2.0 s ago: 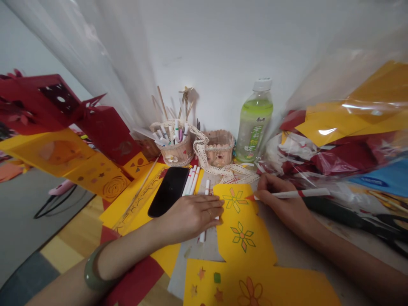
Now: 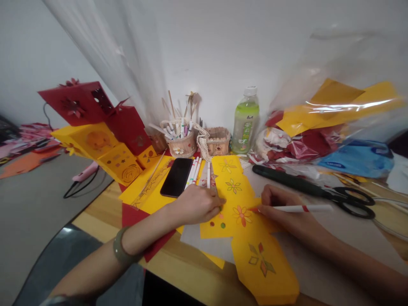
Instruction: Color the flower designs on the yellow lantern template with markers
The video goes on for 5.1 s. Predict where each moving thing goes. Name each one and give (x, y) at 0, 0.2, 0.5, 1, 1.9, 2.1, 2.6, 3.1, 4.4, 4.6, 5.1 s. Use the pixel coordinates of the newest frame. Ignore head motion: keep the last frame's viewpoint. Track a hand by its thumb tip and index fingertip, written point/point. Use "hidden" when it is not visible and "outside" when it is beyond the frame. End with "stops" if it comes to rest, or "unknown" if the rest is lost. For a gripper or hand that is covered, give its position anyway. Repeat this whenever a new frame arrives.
white marker with red band: (291, 208) (291, 215) (291, 219) (284, 225) (280, 226) (279, 226) (280, 225) stops
right hand: (253, 205)/(271, 211) (255, 205)/(271, 214) (254, 208)/(272, 217) (245, 214)/(262, 225) (244, 216)/(256, 227) (244, 217)/(257, 227) (245, 215)/(257, 225) (245, 214)/(259, 226) (247, 213)/(260, 224) stops

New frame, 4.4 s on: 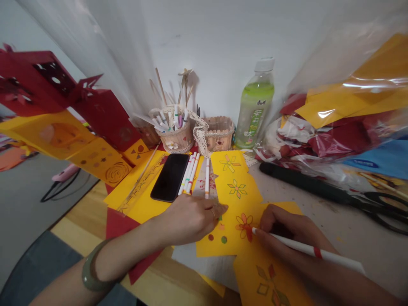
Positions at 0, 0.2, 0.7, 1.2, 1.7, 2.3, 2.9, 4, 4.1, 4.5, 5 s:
white marker with red band: (301, 247) (301, 247) (303, 247) (305, 247) (302, 248) (308, 249) (302, 250) (299, 248) (298, 248) (306, 251) (309, 251)

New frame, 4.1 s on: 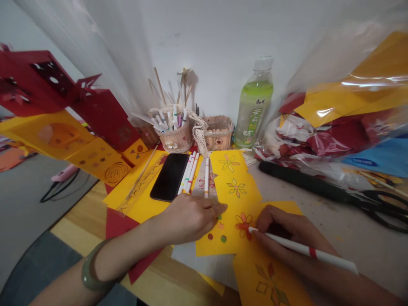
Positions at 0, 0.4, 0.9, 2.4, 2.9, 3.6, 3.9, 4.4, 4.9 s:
white marker with red band: (296, 247) (305, 249) (308, 249) (317, 218) (312, 216) (315, 230) (315, 237) (346, 288) (327, 244)
small white marker cap: hidden hidden hidden (208, 195) (216, 202) (226, 215) (229, 222) (245, 258) (248, 264)
left hand: (218, 216)/(227, 207) (218, 216)/(226, 207) (217, 216)/(226, 207) (214, 199)/(220, 189) (224, 210)/(226, 198) (234, 222)/(239, 215) (241, 232)/(241, 220) (261, 282)/(236, 253) outside/(250, 267)
right hand: (251, 228)/(264, 241) (254, 227)/(271, 240) (257, 229)/(277, 240) (275, 202)/(290, 223) (275, 198)/(283, 218) (272, 215)/(276, 230) (267, 227)/(273, 236) (266, 264)/(260, 280) (268, 239)/(291, 284)

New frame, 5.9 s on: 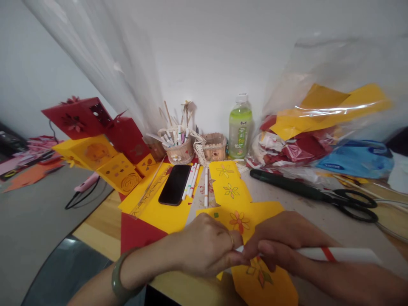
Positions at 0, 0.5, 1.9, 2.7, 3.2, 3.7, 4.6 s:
white marker with red band: (312, 253) (377, 176) (287, 211) (272, 218) (296, 186) (266, 187) (265, 189)
small white marker cap: (240, 249) hidden (216, 210) (212, 203) (217, 204) (219, 207) (219, 209)
left hand: (248, 259)/(233, 255) (215, 198)/(208, 219) (224, 215)/(222, 214) (219, 208)/(219, 210) (219, 206)/(221, 204) (221, 210)/(222, 202) (221, 212)/(222, 203)
right hand: (251, 240)/(252, 271) (319, 184)/(311, 198) (247, 207)/(264, 213) (243, 214)/(249, 219) (261, 181)/(266, 186) (241, 185)/(253, 190) (243, 187)/(252, 191)

